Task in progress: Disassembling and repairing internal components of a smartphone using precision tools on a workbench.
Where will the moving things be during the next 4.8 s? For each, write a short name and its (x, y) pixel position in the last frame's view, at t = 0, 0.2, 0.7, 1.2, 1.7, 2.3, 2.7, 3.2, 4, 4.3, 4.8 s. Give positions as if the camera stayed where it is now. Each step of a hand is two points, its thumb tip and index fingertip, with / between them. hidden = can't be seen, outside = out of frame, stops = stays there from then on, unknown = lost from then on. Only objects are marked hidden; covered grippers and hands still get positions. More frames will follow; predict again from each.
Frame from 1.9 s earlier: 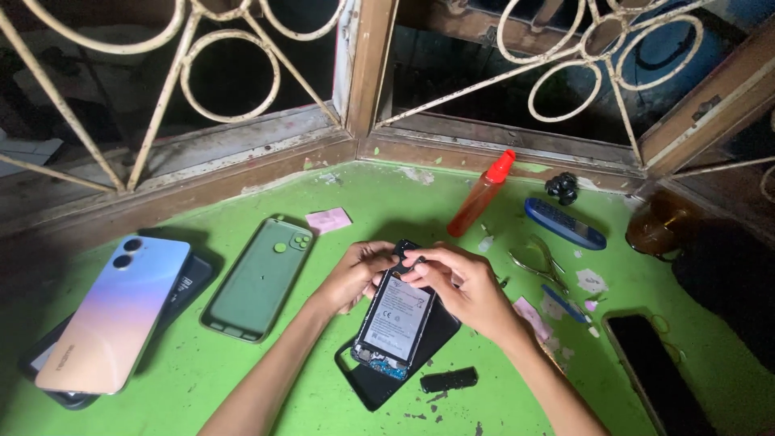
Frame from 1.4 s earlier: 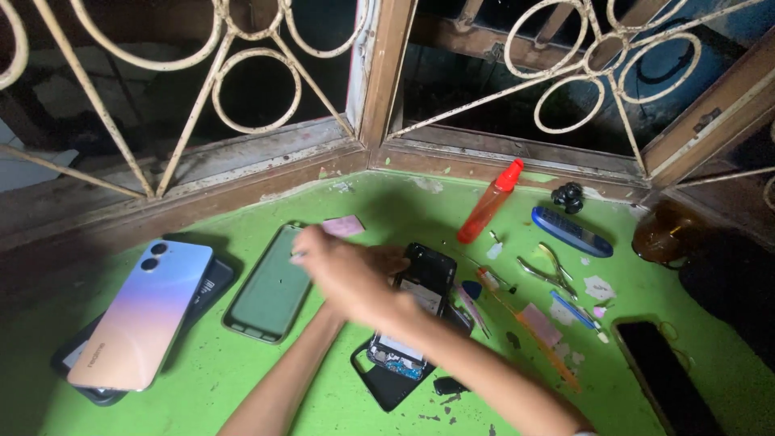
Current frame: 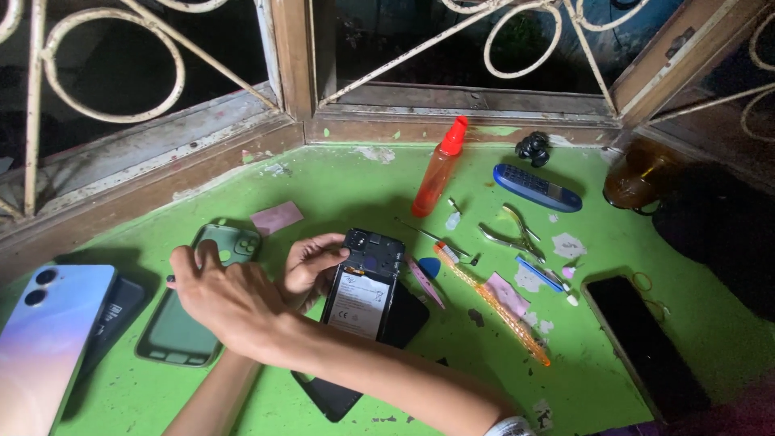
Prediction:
small precision screwdriver: (172, 280) (173, 279) (260, 254) (346, 229) (429, 205) (433, 229) (435, 228) (423, 231) (399, 237) (403, 233) (407, 234)
right hand: (201, 286)/(189, 274) (208, 293)/(193, 276) (189, 250)/(207, 282) (174, 294)/(180, 295) (444, 197)/(436, 200) (440, 226)/(437, 230) (440, 225)/(437, 229) (425, 228)/(417, 227) (390, 246)/(399, 237) (408, 242)/(395, 223) (410, 243)/(406, 229)

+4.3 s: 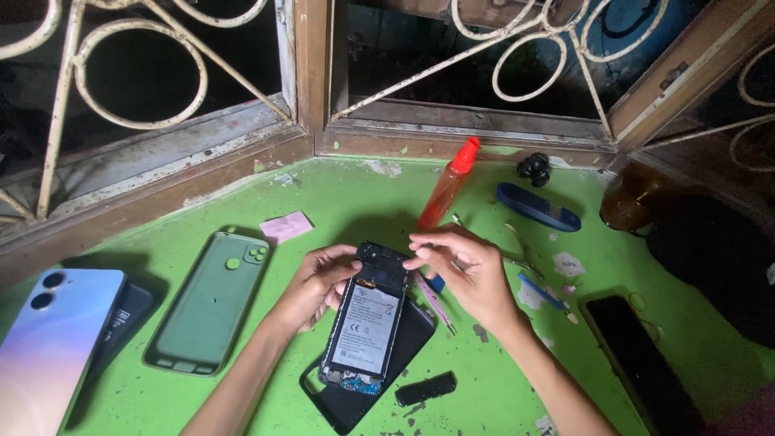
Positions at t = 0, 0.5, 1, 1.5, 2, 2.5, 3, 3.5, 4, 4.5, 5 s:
opened smartphone with exposed battery: (366, 320) (365, 318) (365, 319) (363, 318) (363, 317) (365, 320) (367, 320) (366, 322) (371, 321) (379, 321) (381, 312)
small precision screwdriver: (419, 248) (423, 249) (435, 245) (430, 248) (431, 257) (438, 253) (420, 262) (425, 263) (240, 247) (205, 261) (201, 270)
left hand: (346, 269)/(359, 259) (345, 269)/(358, 260) (345, 270)/(358, 259) (345, 269)/(356, 259) (349, 268)/(355, 260) (352, 268)/(357, 257) (350, 267)/(359, 261) (347, 270)/(358, 263) (349, 261)/(358, 254) (346, 262)/(353, 257) (367, 253)/(371, 249)
right hand: (424, 257)/(411, 238) (425, 259)/(421, 245) (430, 257)/(437, 247) (425, 258)/(431, 247) (430, 266)/(433, 256) (428, 257)/(431, 245) (417, 271)/(417, 257) (425, 272)/(425, 258) (238, 261)/(232, 233) (208, 269)/(211, 271) (205, 276)/(208, 280)

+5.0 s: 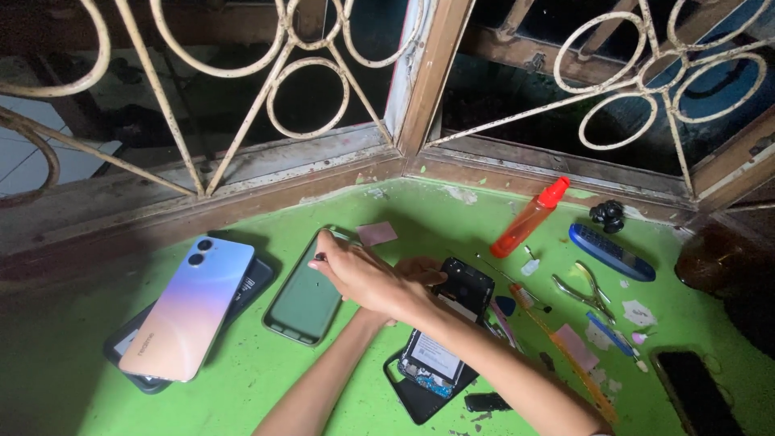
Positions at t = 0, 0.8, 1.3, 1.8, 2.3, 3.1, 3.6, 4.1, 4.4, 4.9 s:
opened smartphone with exposed battery: (444, 329) (435, 327) (436, 328) (437, 329) (437, 329) (436, 330) (436, 321) (432, 281) stops
small precision screwdriver: (320, 258) (519, 284) (514, 301) (512, 305) (511, 305) (495, 308) (488, 293) (462, 232) stops
left hand: (437, 272)/(441, 268) (427, 278)/(434, 271) (431, 283)/(437, 266) (430, 284)/(436, 266) (430, 283)/(436, 266) (431, 284)/(438, 266) (425, 272)/(432, 268) (405, 243)/(412, 240) stops
right hand: (323, 263)/(323, 268) (525, 283)/(522, 283) (511, 304)/(512, 303) (507, 307)/(508, 305) (505, 307)/(508, 304) (500, 314)/(497, 303) (502, 297)/(487, 282) (461, 233)/(451, 219) stops

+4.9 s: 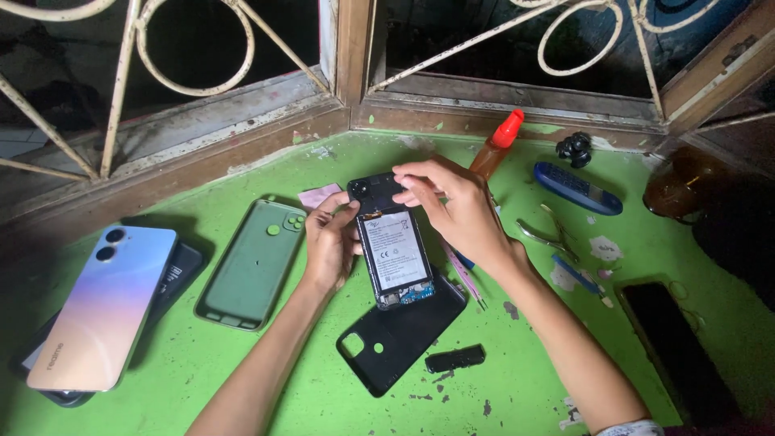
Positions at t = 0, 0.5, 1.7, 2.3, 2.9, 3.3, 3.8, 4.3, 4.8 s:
opened smartphone with exposed battery: (391, 241) (397, 251) (398, 260) (396, 262) (395, 267) (395, 261) (382, 249) (392, 261) (376, 244)
small precision screwdriver: (402, 183) (414, 196) (425, 211) (422, 199) (418, 209) (436, 255) (452, 296) (437, 295) (449, 291)
left hand: (356, 204)/(363, 199) (365, 212)/(375, 205) (370, 219)/(379, 210) (367, 219)/(377, 213) (373, 222)/(385, 216) (366, 217)/(375, 210) (355, 208)/(357, 201) (368, 217)/(374, 209) (348, 207)/(351, 198)
right hand: (411, 185)/(393, 169) (423, 204)/(399, 189) (425, 222)/(416, 216) (423, 212)/(411, 202) (432, 224)/(405, 210) (460, 226)/(440, 211) (430, 315)/(430, 302) (430, 306)/(423, 297) (438, 301)/(433, 298)

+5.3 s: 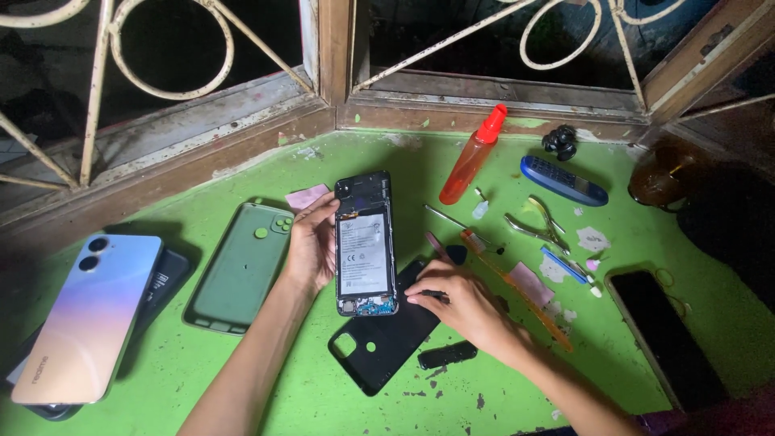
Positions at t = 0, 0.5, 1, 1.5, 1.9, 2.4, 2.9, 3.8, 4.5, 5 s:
opened smartphone with exposed battery: (364, 245) (378, 249) (385, 250) (384, 249) (384, 248) (385, 249) (385, 252) (385, 248) (385, 251) (383, 255)
small precision screwdriver: (430, 294) (420, 288) (377, 209) (372, 209) (372, 209) (379, 205) (379, 204) (365, 211) (383, 203) (414, 178)
left hand: (334, 209)/(338, 200) (348, 209)/(353, 205) (353, 210)/(357, 203) (354, 207)/(358, 200) (353, 208)/(360, 200) (354, 209)/(359, 200) (356, 211)/(362, 202) (351, 207)/(357, 200) (354, 208)/(358, 201) (357, 209)/(362, 204)
right hand: (414, 299)/(411, 298) (423, 301)/(419, 288) (365, 218)/(363, 213) (360, 218)/(358, 213) (362, 217)/(361, 213) (362, 216)/(360, 210) (365, 217)/(360, 214) (362, 221)/(357, 213) (361, 216)/(359, 207) (376, 194)/(385, 171)

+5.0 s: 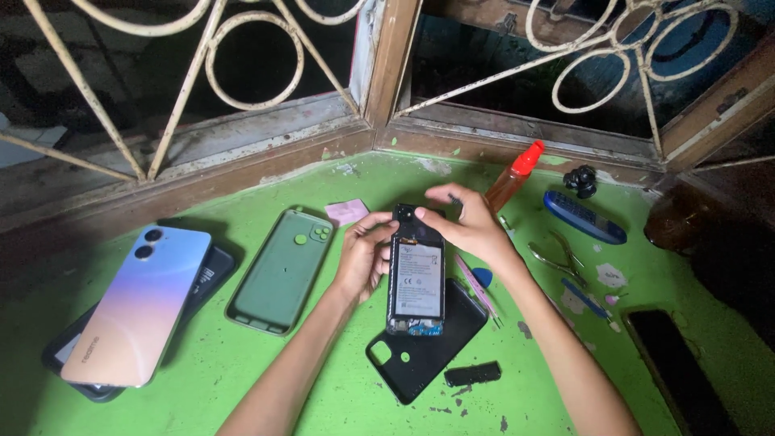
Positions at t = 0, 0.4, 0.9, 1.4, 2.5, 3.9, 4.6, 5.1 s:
small precision screwdriver: (454, 201) (454, 201) (456, 206) hidden (442, 232) (427, 239) (417, 231) (412, 237)
left hand: (395, 225)/(400, 221) (396, 227)/(401, 222) (420, 230)/(418, 232) (425, 241)/(424, 247) (424, 240)/(426, 238) (418, 245)/(422, 246) stops
right hand: (417, 213)/(425, 192) (424, 207)/(426, 216) (419, 211)/(428, 220) (469, 188)/(446, 195) (442, 228)/(441, 227) (424, 234)/(422, 232) (438, 231)/(414, 205) (420, 232)/(413, 225)

